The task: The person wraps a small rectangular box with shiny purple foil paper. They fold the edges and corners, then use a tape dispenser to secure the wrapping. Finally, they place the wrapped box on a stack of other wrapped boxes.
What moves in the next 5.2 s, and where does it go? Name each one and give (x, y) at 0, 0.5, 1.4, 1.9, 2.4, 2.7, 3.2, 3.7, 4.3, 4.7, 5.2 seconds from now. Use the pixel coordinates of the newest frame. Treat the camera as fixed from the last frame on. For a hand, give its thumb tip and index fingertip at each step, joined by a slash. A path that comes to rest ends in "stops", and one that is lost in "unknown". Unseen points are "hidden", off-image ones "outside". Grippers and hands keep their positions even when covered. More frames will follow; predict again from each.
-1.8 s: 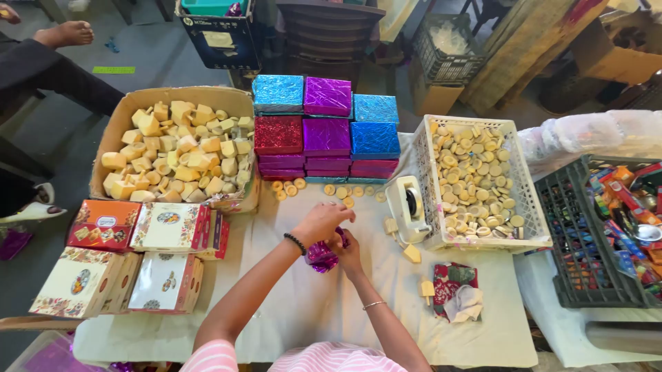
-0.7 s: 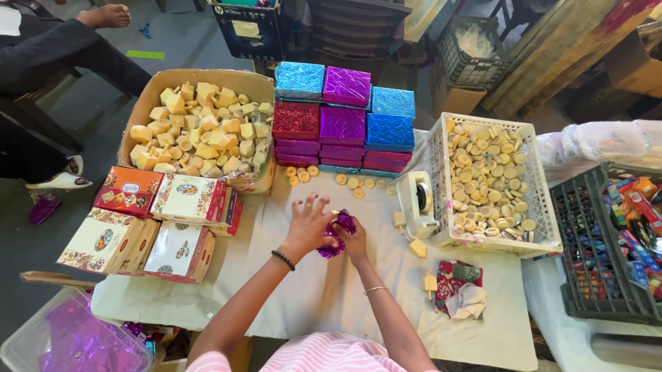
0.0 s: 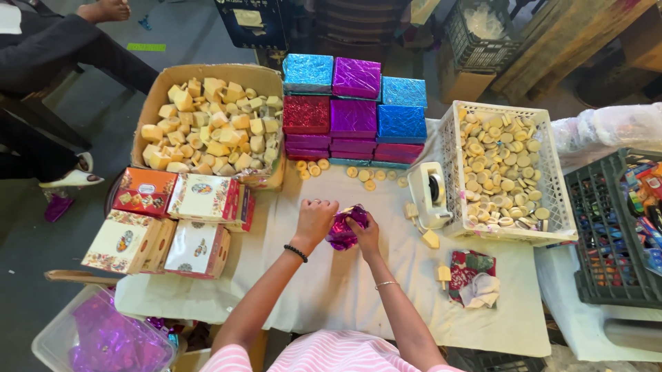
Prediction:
left hand: (333, 214)/(332, 212) (336, 213)/(325, 209) (319, 213)/(332, 207) (315, 214)/(333, 207) (336, 221)/(323, 216) (334, 219)/(325, 216) (335, 224)/(330, 219) (341, 228)/(338, 224) (345, 237)/(342, 227) (348, 236)/(345, 222) (349, 229)/(350, 219)
right hand: (347, 217)/(352, 213) (347, 216)/(352, 211) (346, 216)/(351, 211) (347, 215)/(353, 210) (345, 219)/(351, 213) (340, 219)/(349, 210) (343, 216)/(352, 211) (348, 216)/(355, 211) (351, 215)/(358, 209) (358, 212)/(367, 202) (355, 224)/(357, 216)

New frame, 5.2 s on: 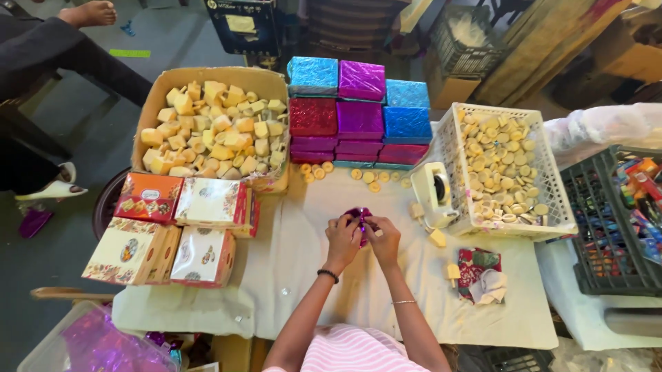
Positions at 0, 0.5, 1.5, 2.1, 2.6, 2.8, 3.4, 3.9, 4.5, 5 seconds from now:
right hand: (365, 225)/(367, 217) (367, 220)/(372, 205) (363, 224)/(361, 218) (362, 224)/(363, 216) (363, 226)/(363, 223) (362, 227)/(361, 222) (446, 210)/(450, 205) (447, 209)/(448, 210) (443, 220)/(447, 222) (364, 221)/(375, 203)

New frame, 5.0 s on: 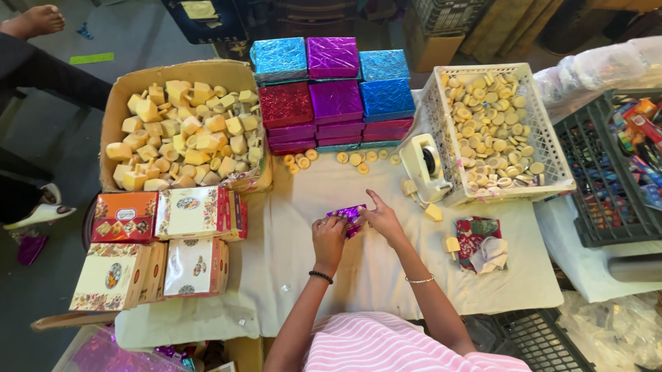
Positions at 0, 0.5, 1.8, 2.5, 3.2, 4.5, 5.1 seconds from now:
small box wrapped in purple foil: (349, 220) (349, 220) (327, 217) (352, 208) (359, 226) (357, 223) (357, 221)
left hand: (347, 225)/(345, 218) (348, 224)/(344, 218) (329, 210)/(332, 215) (334, 217)/(329, 212) (351, 225)/(336, 219) (348, 219)/(341, 214) (340, 213)/(343, 209)
right hand: (358, 210)/(367, 190) (367, 227)/(377, 201) (354, 232)/(360, 209) (369, 220)/(369, 201) (363, 227)/(374, 208) (367, 214)/(359, 209) (366, 215)/(361, 199)

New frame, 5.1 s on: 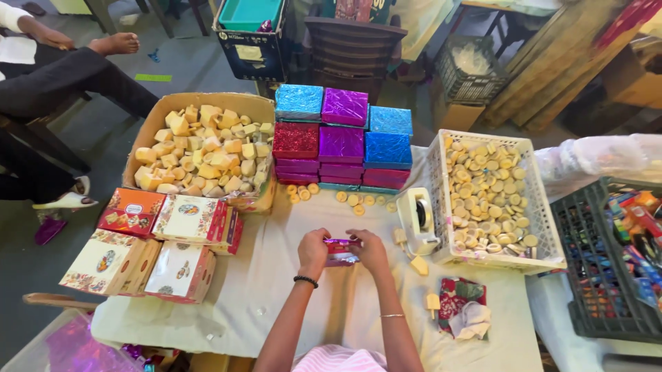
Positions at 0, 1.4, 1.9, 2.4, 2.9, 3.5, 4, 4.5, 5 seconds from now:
left hand: (326, 242)/(330, 238) (353, 260)/(344, 250) (348, 260)/(342, 251) (350, 259)/(340, 242) (347, 256)/(344, 261) (344, 255)/(341, 254) (346, 258)/(344, 251) (353, 175)/(352, 174) (322, 266)/(320, 232)
right hand: (350, 247)/(347, 232) (348, 240)/(338, 231) (334, 237)/(331, 235) (349, 240)/(358, 232) (358, 247)/(365, 248) (368, 266)/(369, 230) (344, 254)/(349, 240) (341, 260)/(350, 245) (348, 262)/(363, 237)

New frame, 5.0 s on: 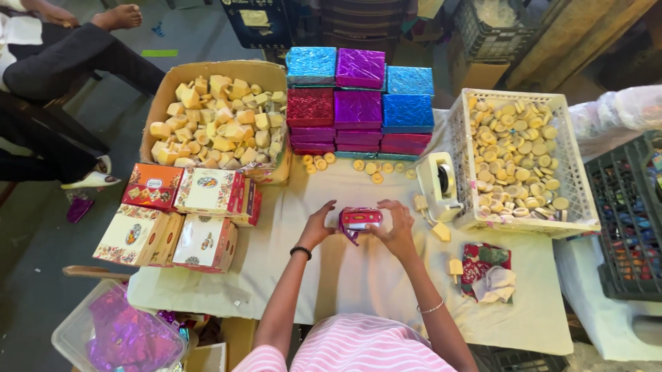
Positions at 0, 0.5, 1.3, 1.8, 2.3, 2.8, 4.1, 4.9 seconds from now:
small box wrapped in purple foil: (360, 220) (357, 214) (358, 217) (358, 220) (356, 220) (352, 221) (342, 214) (343, 222)
piece of shiny purple foil: hidden hidden hidden hidden hidden (331, 234) (366, 243) (350, 259)
left hand: (339, 233)/(335, 200) (342, 234)/(357, 219) (350, 239)/(353, 238) (344, 232)/(342, 234) (347, 213)/(346, 214) (341, 229)/(342, 211) (349, 229)/(342, 223) (342, 250)/(338, 249)
right hand: (366, 228)/(380, 203) (359, 215)/(363, 183) (360, 223)/(357, 211) (362, 222)/(355, 211) (361, 216)/(356, 210) (355, 224)/(354, 211) (366, 243)/(363, 240) (360, 247)/(356, 248)

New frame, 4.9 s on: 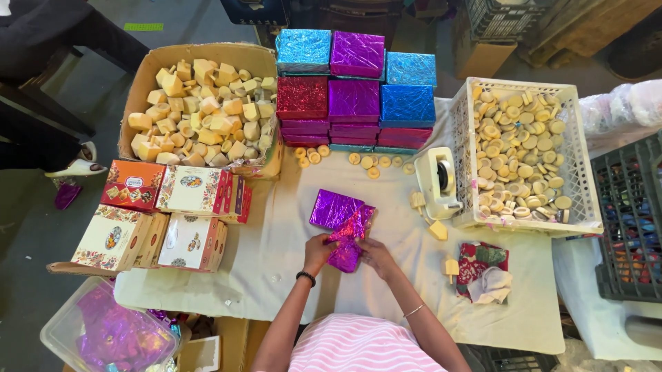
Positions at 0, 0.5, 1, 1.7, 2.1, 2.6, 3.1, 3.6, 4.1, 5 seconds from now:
piece of shiny purple foil: (346, 251) (345, 248) (345, 244) (350, 246) (349, 248) (344, 248) (335, 256) (331, 272) (338, 257) (359, 236)
left hand: (338, 242)/(335, 241) (333, 249)/(328, 247) (333, 249)/(329, 245) (335, 244)/(338, 236) (338, 234)/(333, 238) (333, 234)/(331, 239) (321, 249)/(316, 252) (319, 263)/(316, 263) (326, 247)/(326, 248) (358, 233)/(360, 214)
right hand: (357, 239)/(353, 239) (372, 231)/(373, 221) (367, 211)/(377, 204) (358, 204)/(362, 188) (354, 199)/(353, 190) (355, 202)/(355, 196) (373, 195)/(372, 189) (352, 247)/(357, 234) (358, 241)/(361, 232) (359, 198)/(359, 186)

